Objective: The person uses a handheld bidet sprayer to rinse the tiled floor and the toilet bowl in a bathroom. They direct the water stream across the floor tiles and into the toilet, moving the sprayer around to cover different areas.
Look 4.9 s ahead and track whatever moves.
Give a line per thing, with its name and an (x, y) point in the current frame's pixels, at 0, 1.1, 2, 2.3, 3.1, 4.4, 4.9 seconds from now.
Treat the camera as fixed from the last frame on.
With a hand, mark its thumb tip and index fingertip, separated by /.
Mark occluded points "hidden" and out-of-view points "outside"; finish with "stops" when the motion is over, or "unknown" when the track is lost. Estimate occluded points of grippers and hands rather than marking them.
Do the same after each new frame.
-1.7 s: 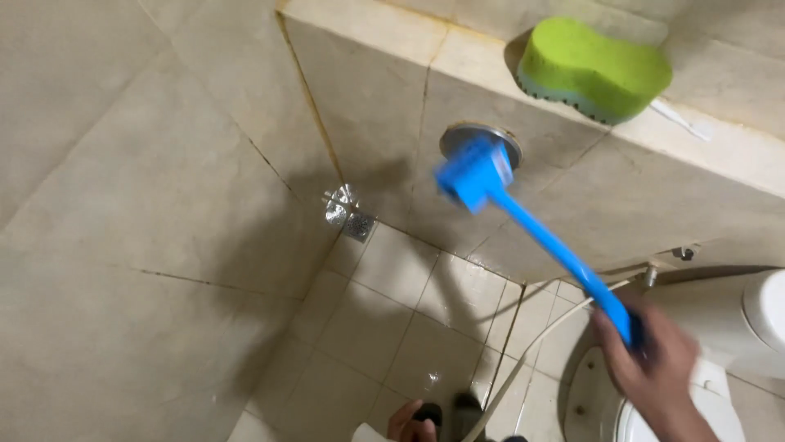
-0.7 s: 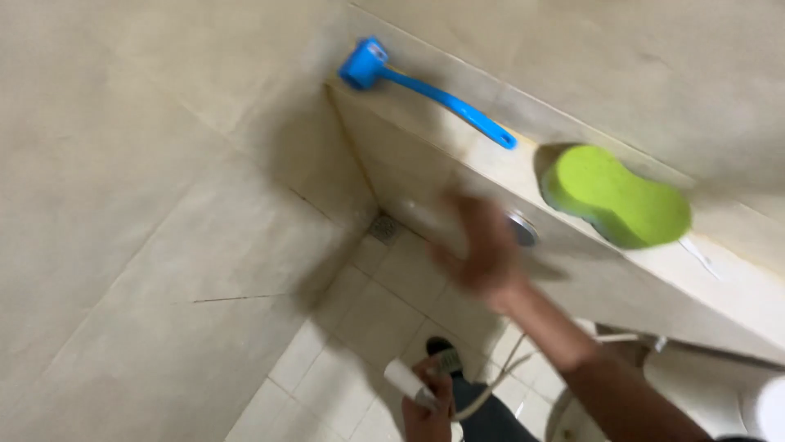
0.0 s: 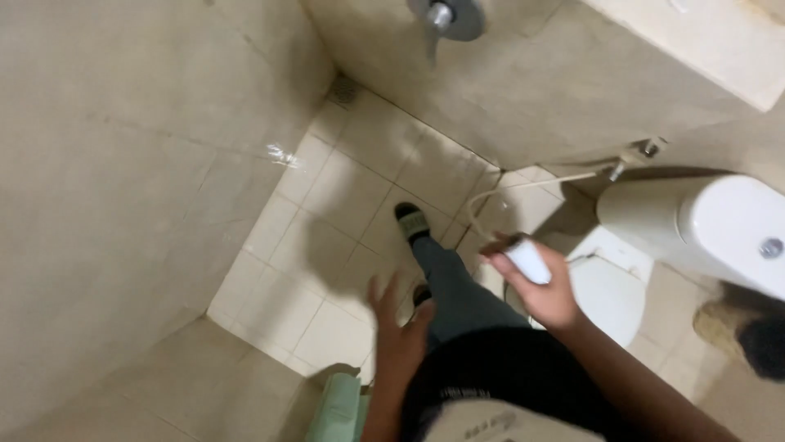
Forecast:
white handheld bidet sprayer: (525, 258) (584, 428) outside outside outside outside outside
left hand: (425, 309)/(398, 275) outside outside outside outside outside outside
right hand: (488, 267)/(483, 258) (570, 429)/(547, 428) outside outside outside outside outside

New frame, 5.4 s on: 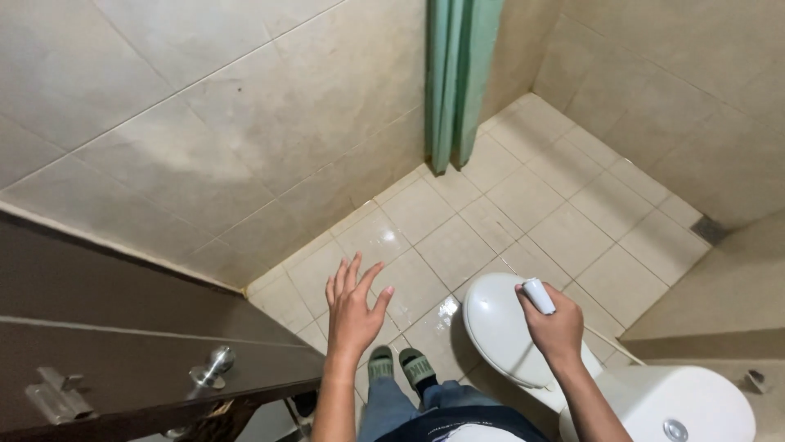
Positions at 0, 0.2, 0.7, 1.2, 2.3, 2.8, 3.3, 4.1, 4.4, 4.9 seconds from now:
white handheld bidet sprayer: (537, 296) (540, 300) (561, 312) (552, 328) (558, 330) (554, 325) (566, 320) (565, 309) (549, 300) (589, 313)
left hand: (393, 292)/(382, 266) (395, 288)/(386, 261) (433, 287)/(428, 259) (435, 306)/(430, 280) (414, 323)/(407, 297) (407, 331)/(400, 307) (401, 331)/(394, 307) (414, 333)/(408, 309) (405, 340)/(399, 317) (422, 343)/(418, 318)
right hand: (519, 289)/(524, 291) (525, 292)/(529, 296) (549, 309)/(550, 313) (544, 332)/(545, 339) (544, 332)/(548, 333) (541, 328)/(542, 331) (552, 321)/(555, 328) (542, 316)/(540, 323) (540, 324)/(540, 310) (588, 339)/(567, 320)

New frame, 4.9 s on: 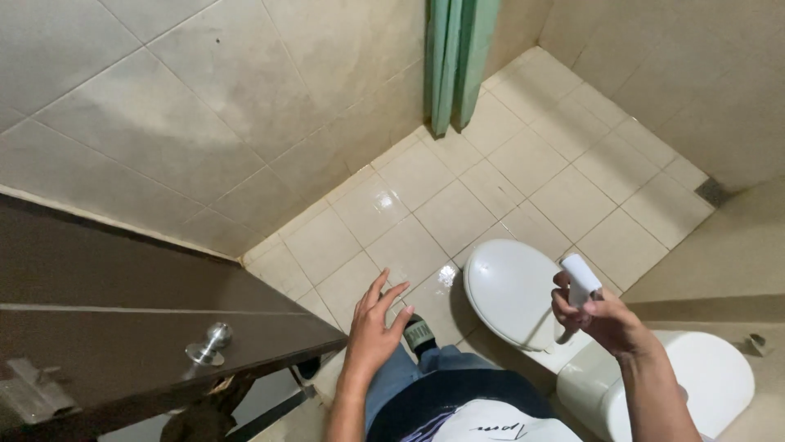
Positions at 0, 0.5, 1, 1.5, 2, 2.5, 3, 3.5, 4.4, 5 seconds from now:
white handheld bidet sprayer: (581, 280) (545, 292) (531, 290) (550, 287) (545, 281) (539, 280) (547, 283) (533, 285) (471, 301) (468, 303)
left hand: (411, 309)/(407, 284) (435, 314)/(430, 288) (436, 317)/(434, 290) (434, 312)/(431, 284) (434, 307)/(430, 280) (423, 311)/(420, 284) (410, 313)/(404, 286) (410, 319)/(404, 292) (381, 327)/(373, 300) (363, 321)/(352, 293)
right hand: (579, 305)/(558, 287) (538, 314)/(537, 288) (542, 315)/(527, 321) (562, 311)/(546, 321) (563, 301)/(548, 317) (557, 299)/(546, 319) (562, 300)/(548, 320) (553, 299)/(540, 320) (491, 310)/(482, 327) (491, 311)/(481, 330)

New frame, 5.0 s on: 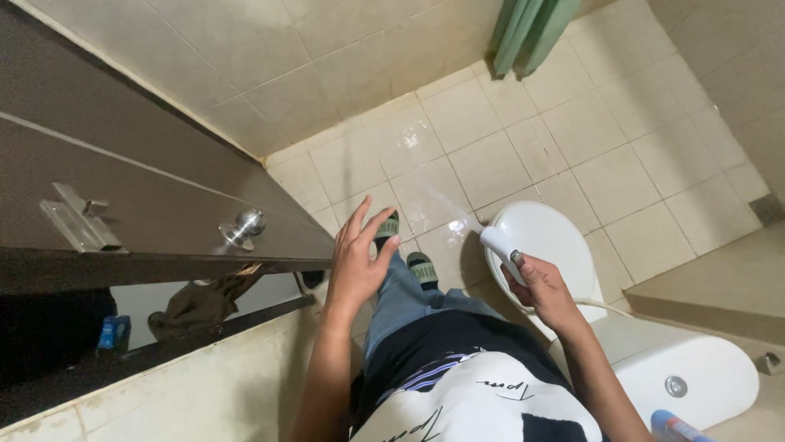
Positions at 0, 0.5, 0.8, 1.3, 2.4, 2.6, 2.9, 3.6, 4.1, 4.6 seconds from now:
white handheld bidet sprayer: (504, 249) (500, 251) (509, 248) (547, 235) (580, 239) (578, 240) (565, 246) (553, 256) (594, 257) (591, 266)
left hand: (398, 239)/(392, 209) (393, 240)/(385, 211) (395, 240)/(388, 210) (397, 241)/(391, 210) (406, 247)/(401, 219) (410, 247)/(406, 219) (419, 245)/(415, 216) (435, 236)/(433, 207) stops
right hand: (528, 262)/(509, 280) (525, 258)/(503, 279) (533, 256)/(510, 277) (572, 249)/(542, 272) (601, 259)/(565, 270) (599, 259)/(564, 270) (584, 266)/(554, 275) (561, 278)/(539, 289) (606, 275)/(574, 283) (602, 286)/(573, 293)

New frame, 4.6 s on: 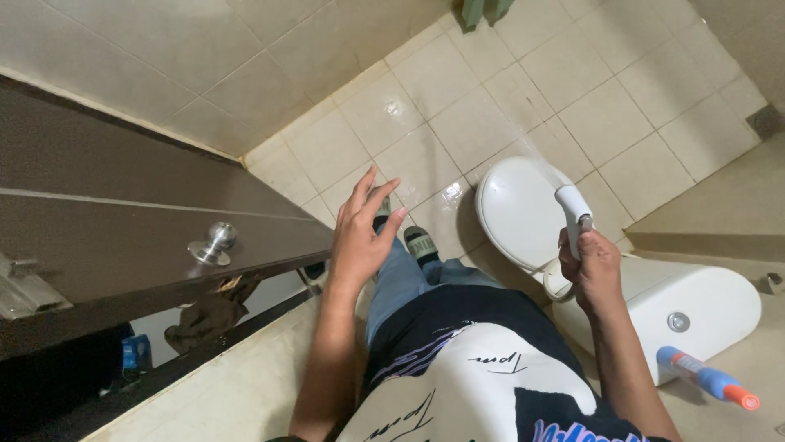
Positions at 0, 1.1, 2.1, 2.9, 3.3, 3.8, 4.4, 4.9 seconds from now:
white handheld bidet sprayer: (577, 212) (581, 206) (635, 200) (635, 205) (660, 209) (638, 203) (629, 202) (626, 204)
left hand: (405, 213)/(398, 181) (399, 210)/(391, 179) (399, 208)/(392, 178) (424, 199)/(422, 166) (429, 204)/(427, 173) (435, 201)/(434, 170) (432, 202)/(433, 171) (430, 203)/(428, 173)
right hand: (589, 232)/(561, 243) (604, 225)/(566, 238) (645, 225)/(602, 230) (640, 229)/(604, 232) (666, 240)/(619, 232) (645, 231)/(603, 225) (629, 234)/(598, 220) (625, 234)/(595, 224)

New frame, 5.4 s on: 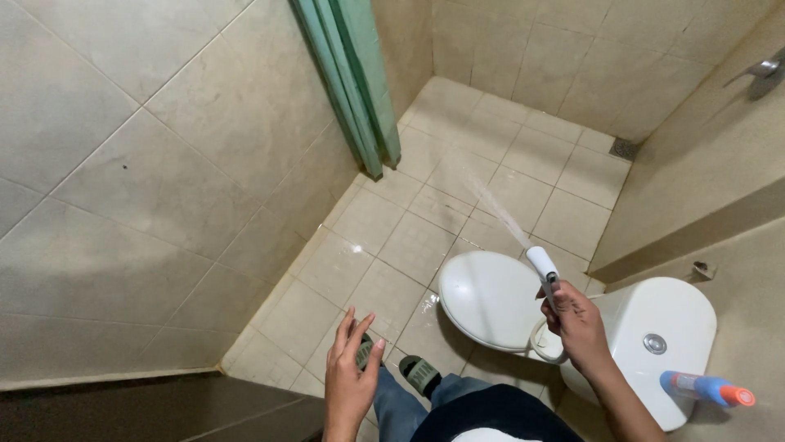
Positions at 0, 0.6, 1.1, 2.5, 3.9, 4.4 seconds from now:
white handheld bidet sprayer: (545, 270) (532, 283) (459, 311) (554, 253) (543, 270) (536, 269)
left hand: (381, 341)/(370, 315) (361, 358)/(350, 334) (324, 377)/(313, 352) (411, 312)/(399, 287) (368, 301)/(344, 268) (433, 309)/(354, 218)
right hand: (559, 289)/(538, 301) (542, 301)/(526, 309) (473, 330)/(470, 342) (570, 267)/(552, 286) (556, 284)/(541, 305) (551, 282)/(537, 303)

